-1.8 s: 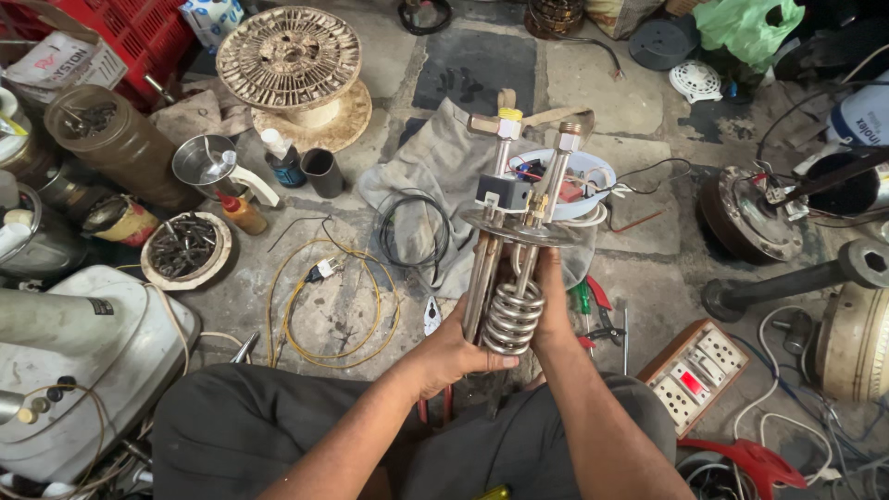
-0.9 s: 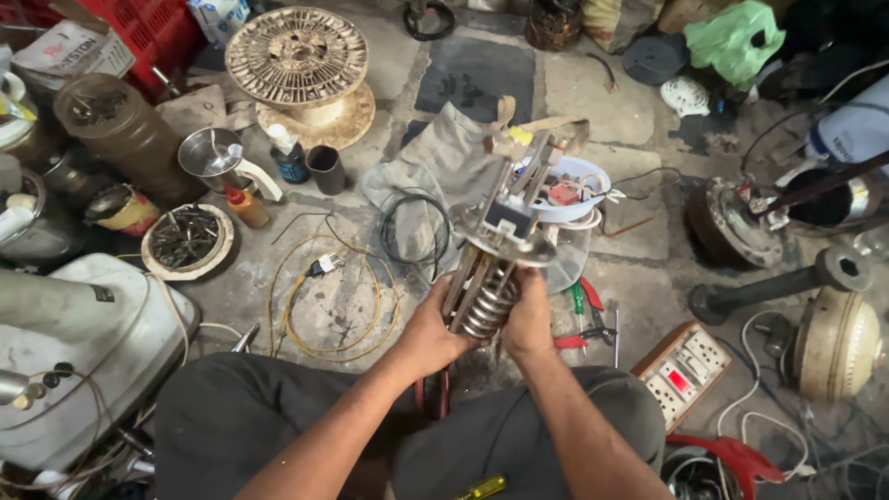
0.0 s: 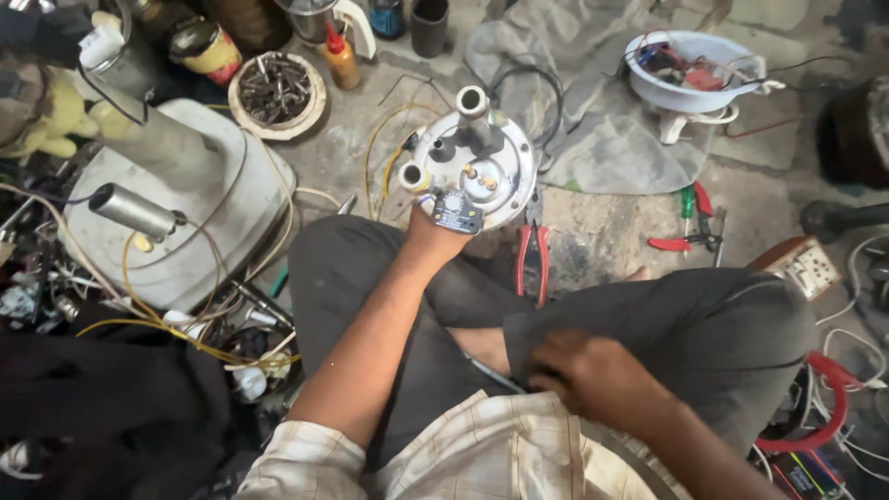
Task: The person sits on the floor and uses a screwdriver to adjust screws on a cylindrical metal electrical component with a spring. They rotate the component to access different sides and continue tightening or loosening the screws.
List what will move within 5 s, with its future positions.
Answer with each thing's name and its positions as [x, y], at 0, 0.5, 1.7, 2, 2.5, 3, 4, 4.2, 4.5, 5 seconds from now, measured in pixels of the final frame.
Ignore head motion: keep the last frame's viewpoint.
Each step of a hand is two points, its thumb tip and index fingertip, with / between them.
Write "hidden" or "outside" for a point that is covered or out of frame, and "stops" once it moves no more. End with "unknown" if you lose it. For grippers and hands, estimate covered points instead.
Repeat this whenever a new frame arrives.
coiled metal heating element assembly: [474, 169] [466, 179] [479, 194] [489, 214] [517, 205] [511, 195] [566, 218] [577, 225] [574, 227] [566, 220]
yellow-handled screwdriver: [581, 361] [591, 364] [642, 369] [702, 373] [614, 289] hidden hidden hidden [604, 264] [554, 395]
metal tubular socket spanner: [495, 376] [495, 376] [521, 338] [748, 256] [675, 167] [592, 112] [606, 116] [617, 115] [615, 123] [619, 130]
left hand: [474, 215]/[470, 197] [482, 220]/[476, 187] [492, 238]/[491, 202] [490, 246]/[495, 220] [517, 250]/[515, 207] [441, 202]/[416, 157] [594, 94]/[570, 88] [602, 115]/[590, 60] [641, 89]/[585, 113] [631, 69]/[580, 109]
right hand: [547, 384]/[534, 361] [522, 400]/[522, 384] [549, 361]/[555, 348] [746, 302]/[716, 299] [661, 206]/[637, 204] [591, 151]/[583, 157] [612, 170]/[614, 150] [616, 165]/[614, 148] [619, 176]/[604, 162] [569, 355]/[530, 366]

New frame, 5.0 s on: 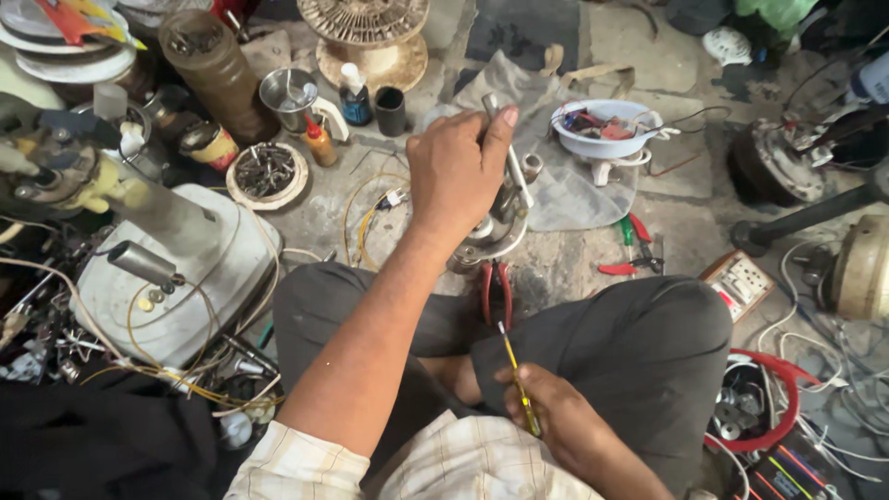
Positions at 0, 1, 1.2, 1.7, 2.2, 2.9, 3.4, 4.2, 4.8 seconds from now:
coiled metal heating element assembly: [493, 229] [493, 230] [493, 239] [482, 240] [474, 246] [474, 245] [468, 228] [495, 213] [510, 226]
yellow-handled screwdriver: [525, 400] [578, 213] [567, 215] [659, 231] [538, 211] [523, 199] [608, 195] [554, 223] [556, 229]
metal tubular socket spanner: [508, 153] [510, 158] [515, 167] [554, 212] [489, 216] [482, 216] [481, 189] [503, 175] [522, 170]
left hand: [513, 113]/[490, 146] [516, 130]/[496, 114] [523, 130]/[496, 121] [454, 202]/[484, 145] [458, 199]/[484, 149] [474, 198]/[482, 155] [465, 195]/[473, 159] [501, 173]/[480, 148] [520, 193]/[510, 180]
right hand: [530, 358]/[500, 376] [545, 211]/[538, 204] [530, 211]/[534, 208] [612, 216]/[624, 190] [546, 217]/[519, 186] [540, 208]/[506, 173] [612, 220]/[613, 185] [547, 226]/[555, 216] [541, 230]/[550, 220]

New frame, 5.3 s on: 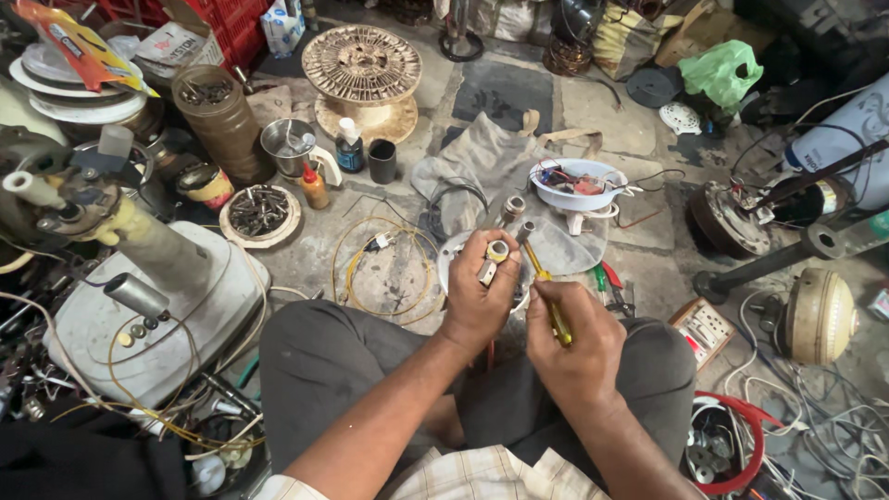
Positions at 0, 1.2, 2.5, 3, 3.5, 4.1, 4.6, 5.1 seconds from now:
coiled metal heating element assembly: [486, 271] [491, 295] [478, 277] [478, 278] [478, 275] [479, 277] [464, 299] [464, 276]
yellow-handled screwdriver: [547, 292] [620, 255] [539, 284] [528, 292] [515, 299] [601, 231] [534, 206] [575, 235]
metal tubular socket spanner: [522, 237] [506, 271] [482, 249] [484, 247] [485, 248] [490, 245] [482, 278] [460, 264]
left hand: [514, 255]/[511, 245] [483, 232]/[490, 232] [442, 201]/[457, 213] [441, 203]/[456, 215] [442, 205]/[455, 217] [453, 204]/[462, 214] [454, 223]/[467, 239] [426, 201]/[444, 223]
right hand: [534, 293]/[545, 287] [641, 247]/[640, 230] [547, 284]/[565, 275] [536, 292]/[551, 290] [509, 308]/[523, 290] [607, 240]/[614, 219] [535, 191]/[532, 169] [589, 227]/[620, 203]

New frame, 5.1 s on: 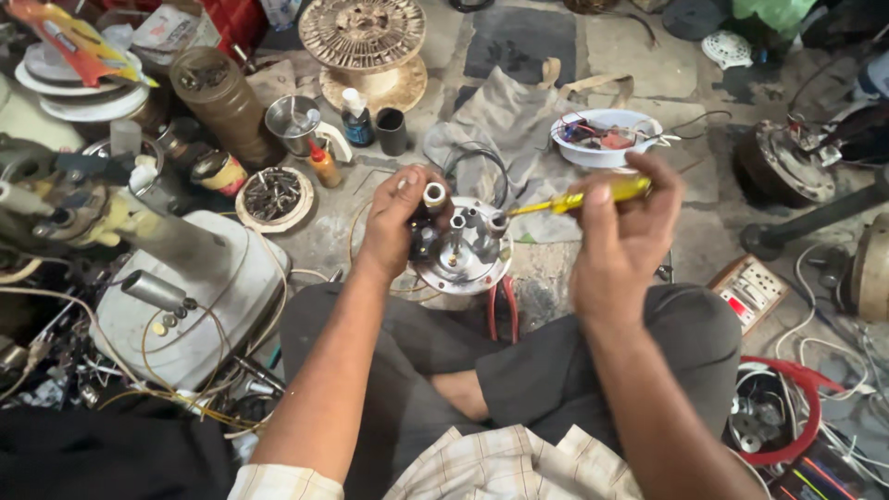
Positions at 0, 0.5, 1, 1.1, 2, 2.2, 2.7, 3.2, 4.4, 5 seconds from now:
coiled metal heating element assembly: [463, 250] [475, 245] [474, 243] [476, 243] [483, 232] [492, 240] [485, 243] [490, 258] [488, 258] [502, 264]
yellow-handled screwdriver: [581, 200] [556, 232] [548, 217] [551, 214] [551, 263] [546, 248] [553, 253] [568, 287] [510, 297] [505, 276]
metal tubular socket spanner: [457, 237] [459, 229] [462, 226] [464, 225] [490, 191] [508, 195] [541, 210] [564, 231] [530, 258] [553, 252]
left hand: [416, 171]/[439, 194] [421, 167]/[447, 191] [422, 167]/[447, 191] [423, 168]/[448, 192] [446, 180]/[452, 179] [467, 191]/[469, 186] [510, 229]/[499, 212] [530, 241]/[515, 224] [494, 237]/[506, 226] [501, 230]/[512, 232]
right hand: [596, 190]/[633, 159] [571, 232]/[604, 216] [565, 217]/[571, 196] [556, 222]/[558, 202] [545, 275]/[555, 248] [538, 256]/[544, 230] [544, 269]/[543, 245] [538, 314]/[560, 254] [513, 304]/[529, 236] [504, 286]/[543, 227]

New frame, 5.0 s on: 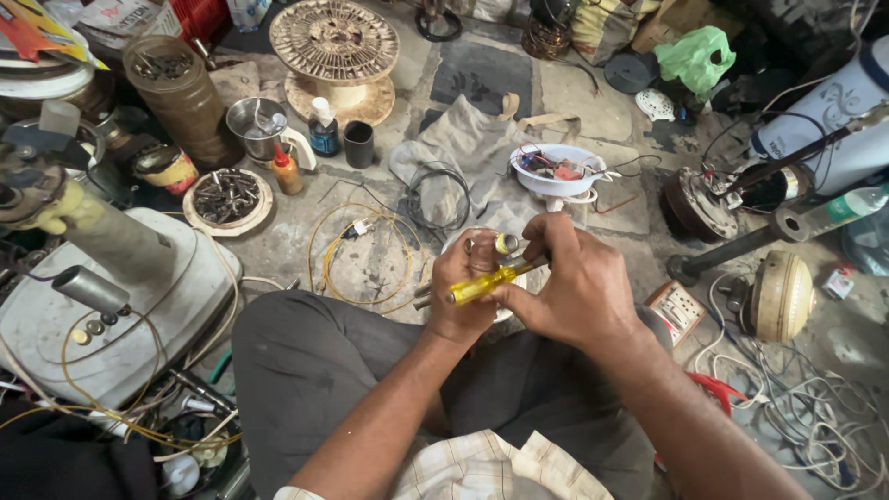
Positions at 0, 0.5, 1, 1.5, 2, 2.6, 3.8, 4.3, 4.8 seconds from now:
coiled metal heating element assembly: [489, 271] [493, 277] [499, 273] [494, 268] [497, 279] [449, 238] [519, 192] [586, 192] [576, 200]
yellow-handled screwdriver: [493, 281] [498, 270] [489, 254] [482, 276] [678, 104] [458, 406] [478, 363] stops
metal tubular socket spanner: [532, 262] [538, 269] hidden hidden hidden [455, 288] stops
left hand: [492, 238]/[497, 242] [499, 252]/[502, 245] [497, 226]/[501, 228] [486, 210]/[498, 220] [488, 216]/[502, 228] [402, 150]/[435, 185] [473, 114]/[502, 131] [567, 233]/[553, 195] [548, 282]/[543, 228]
right hand: [494, 289]/[534, 235] [489, 281]/[550, 223] [500, 264]/[497, 239] [506, 275]/[500, 255] [649, 171]/[671, 123] [467, 396]/[466, 356] [534, 230]/[517, 221] [564, 222]/[554, 216] [564, 223]/[547, 224]

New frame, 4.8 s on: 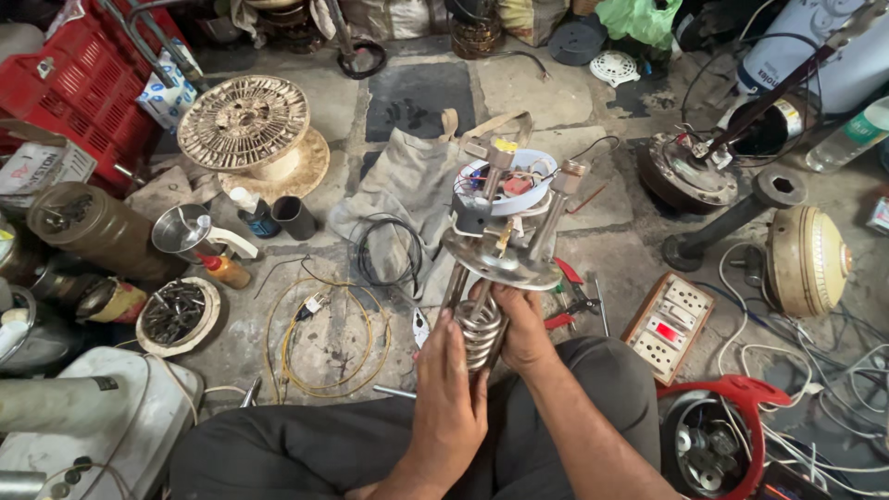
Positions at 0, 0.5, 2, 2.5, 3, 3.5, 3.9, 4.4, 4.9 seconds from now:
coiled metal heating element assembly: [500, 260] [506, 260] [502, 248] [510, 251] [503, 268] [485, 286] [483, 286] [463, 296] [501, 297]
left hand: [484, 372]/[452, 322] [467, 376]/[479, 345] [445, 367]/[436, 320] [472, 372]/[428, 311] [498, 361]/[464, 283] [495, 361]/[452, 286] [491, 359]/[451, 287] [462, 333]/[416, 279] [463, 310]/[467, 286]
right hand: [499, 283]/[484, 285] [519, 278]/[468, 268] [511, 269]/[463, 276] [505, 274]/[488, 270] [501, 286]/[494, 273] [488, 294]/[482, 273] [487, 296]/[480, 274] [467, 313]/[461, 292] [493, 305]/[502, 274]

